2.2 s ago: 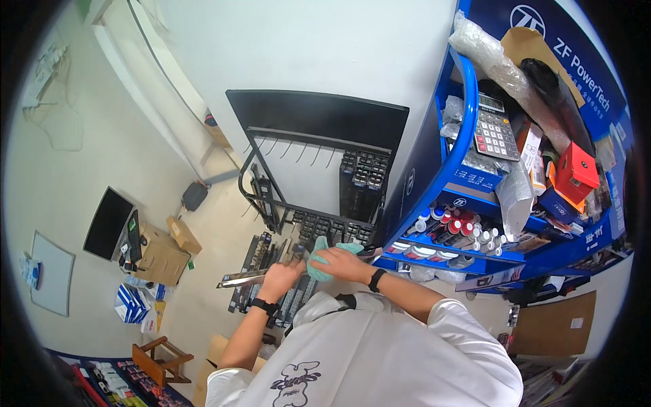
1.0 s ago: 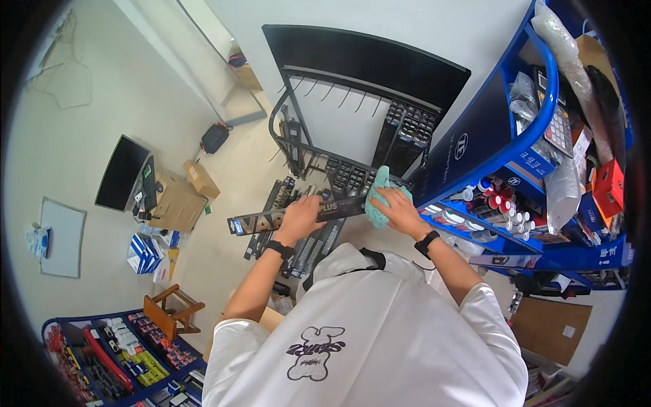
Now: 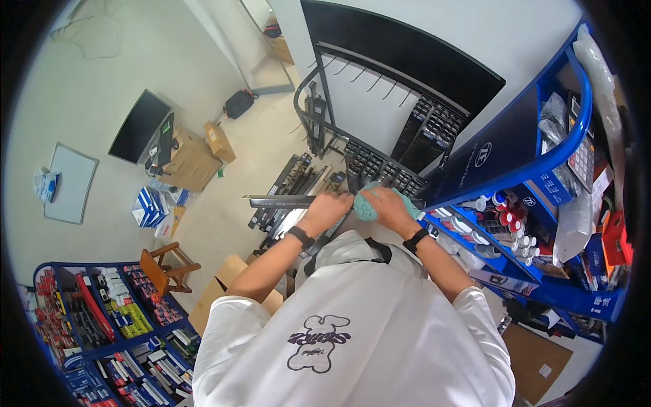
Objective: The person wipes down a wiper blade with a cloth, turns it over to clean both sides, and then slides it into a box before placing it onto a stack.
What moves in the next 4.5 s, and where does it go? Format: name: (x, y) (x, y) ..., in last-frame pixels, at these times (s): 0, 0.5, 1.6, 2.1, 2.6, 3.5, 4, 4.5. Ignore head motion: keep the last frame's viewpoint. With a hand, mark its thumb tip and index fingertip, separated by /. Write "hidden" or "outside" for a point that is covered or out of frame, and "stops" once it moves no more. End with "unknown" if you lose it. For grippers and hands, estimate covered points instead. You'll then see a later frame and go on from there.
teal cleaning cloth: (370, 203) (396, 218) (396, 228) (378, 220) (362, 215) (336, 148) stops
long black VARTA wiper blade box: (328, 202) (327, 218) (330, 230) (311, 223) (297, 220) (272, 215) (274, 210) (281, 212)
left hand: (343, 202)/(345, 198) (331, 218)/(335, 212) (328, 232)/(334, 226) (311, 223)/(315, 217) (295, 224)/(296, 214) (277, 218)/(271, 208) (279, 215)/(276, 206) (290, 213)/(286, 207)
right hand: (377, 207)/(363, 189) (398, 221)/(390, 203) (398, 234)/(392, 216) (385, 223)/(383, 201) (372, 214)/(361, 198) (339, 148)/(337, 124) (347, 152)/(336, 134) (333, 173)/(327, 165)

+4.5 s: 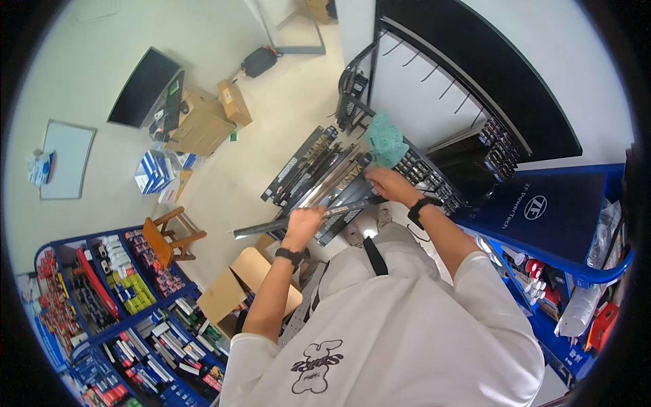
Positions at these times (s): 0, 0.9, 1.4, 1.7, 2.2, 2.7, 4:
long black VARTA wiper blade box: (310, 217) (343, 225) (360, 222) (380, 227) (402, 234) (408, 230) (418, 209)
left hand: (321, 219)/(317, 212) (305, 230)/(301, 219) (334, 227)/(335, 216) (365, 225)/(371, 218) (398, 237)/(399, 230) (399, 224)/(402, 223) (377, 221)/(383, 214)
right hand: (374, 178)/(368, 168) (398, 227)/(397, 216) (396, 232)/(397, 222) (381, 238)/(390, 221) (406, 235)/(405, 224) (416, 235)/(417, 227) (425, 211)/(426, 214)

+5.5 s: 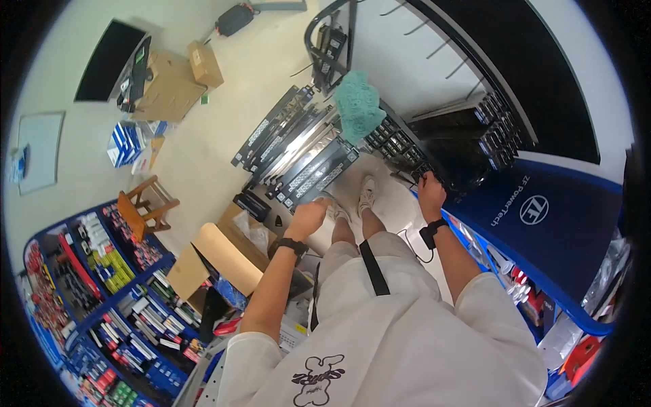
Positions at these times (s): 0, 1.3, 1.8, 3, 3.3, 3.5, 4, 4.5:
long black VARTA wiper blade box: (325, 181) (325, 181) (325, 181) (327, 185) (330, 188) (330, 194) (316, 199) (295, 193)
left hand: (322, 207)/(328, 200) (300, 208)/(301, 201) (310, 209)/(310, 203) (312, 198)/(309, 188) (315, 200)/(312, 192) (319, 209)/(315, 202) (317, 225)/(304, 221) (299, 231)/(287, 231)
right hand: (421, 175)/(425, 174) (350, 173)/(347, 168) (348, 171)/(346, 168) (338, 168)/(335, 165) (337, 171)/(331, 167) (337, 173)/(329, 168) (348, 179)/(346, 176) (350, 184)/(344, 180)

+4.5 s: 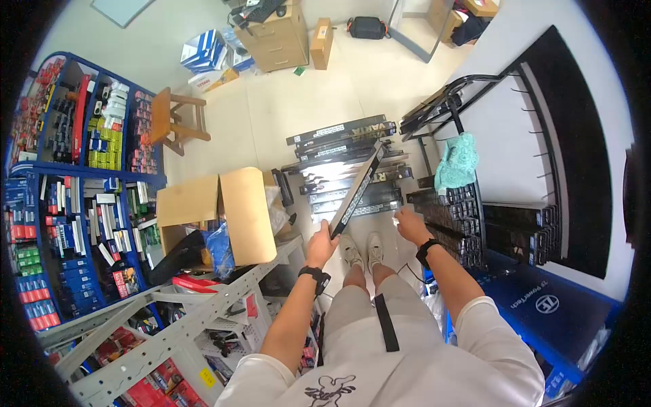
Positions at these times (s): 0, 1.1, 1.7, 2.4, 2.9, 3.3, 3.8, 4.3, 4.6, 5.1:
teal cleaning cloth: (457, 163) (451, 159) (439, 167) (404, 159) (384, 173) (375, 166) (373, 158) (421, 158) (438, 157) (410, 151)
long black VARTA wiper blade box: (351, 200) (350, 205) (354, 194) (358, 174) (370, 180) (370, 179) (380, 171) (379, 173) (369, 172) (380, 170)
left hand: (338, 235)/(327, 229) (322, 229)/(320, 215) (321, 219)/(323, 198) (323, 189)/(327, 174) (334, 187)/(344, 172) (347, 182)/(351, 170) (353, 176)/(349, 170) (343, 182)/(345, 172) (331, 188)/(339, 171) (342, 171)/(348, 158)
right hand: (401, 223)/(398, 216) (455, 174)/(468, 158) (447, 160)/(459, 139) (426, 169)/(428, 127) (401, 197)/(387, 144) (392, 199)/(385, 142) (396, 172)/(386, 140) (440, 166)/(435, 143) (457, 170)/(453, 142) (436, 159)/(423, 135)

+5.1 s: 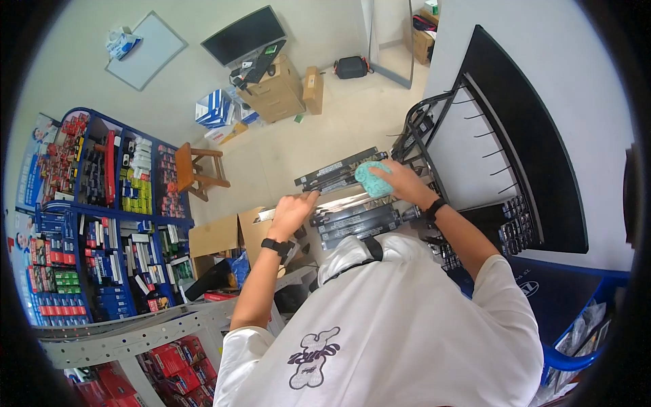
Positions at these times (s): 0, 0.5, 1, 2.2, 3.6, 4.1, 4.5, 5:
teal cleaning cloth: (373, 178) (343, 192) (400, 179) (352, 190) (352, 189) (403, 182) (381, 183) (348, 196)
long black VARTA wiper blade box: (338, 197) (354, 198) (328, 203) (349, 196) (353, 195) (330, 206) (334, 199) (356, 201)
left hand: (311, 202)/(314, 193) (319, 206)/(322, 199) (299, 210)/(304, 199) (333, 207)/(319, 191) (325, 202)/(327, 193) (306, 213)/(309, 204) (315, 206)/(317, 194) (326, 206)/(326, 200)
right hand: (388, 182)/(370, 166) (360, 196)/(338, 188) (411, 182)/(398, 168) (368, 199)/(348, 187) (370, 189)/(348, 177) (417, 188)/(400, 170) (399, 190)/(377, 172) (361, 200)/(340, 187)

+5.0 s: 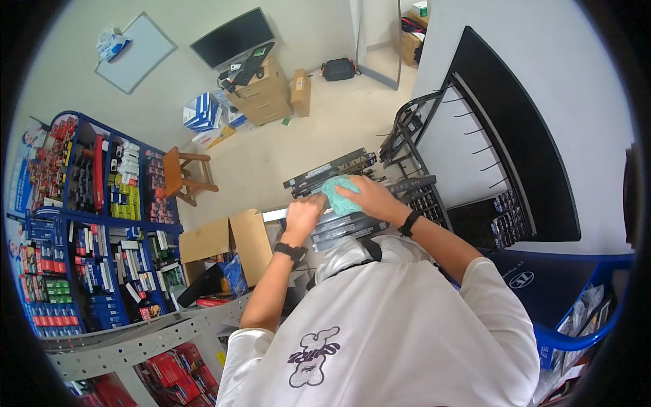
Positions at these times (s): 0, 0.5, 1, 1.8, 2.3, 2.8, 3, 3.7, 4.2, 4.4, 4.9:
teal cleaning cloth: (342, 194) (395, 189) (363, 184) (334, 197) (334, 206) (344, 202) (347, 209) (342, 229) (329, 253) (340, 248) (382, 221)
long black VARTA wiper blade box: (350, 199) (321, 200) (316, 186) (281, 178) (332, 156) (335, 179) (334, 187) (325, 234) (340, 247) (341, 253) (327, 262)
left hand: (320, 205)/(320, 199) (298, 206)/(301, 197) (301, 190)/(304, 177) (317, 209)/(314, 204) (316, 219)/(310, 199) (312, 212)/(309, 194) (312, 218)/(308, 202) (316, 248)/(310, 239) (321, 263)/(319, 265) (322, 265)/(321, 259) (313, 273)/(310, 265)
right hand: (355, 198)/(334, 185) (404, 202)/(393, 176) (376, 197)/(360, 171) (338, 214)/(336, 179) (335, 217)/(333, 181) (346, 210)/(340, 177) (353, 218)/(345, 187) (353, 242)/(339, 213) (343, 248)/(321, 242) (354, 243)/(333, 240) (399, 218)/(377, 206)

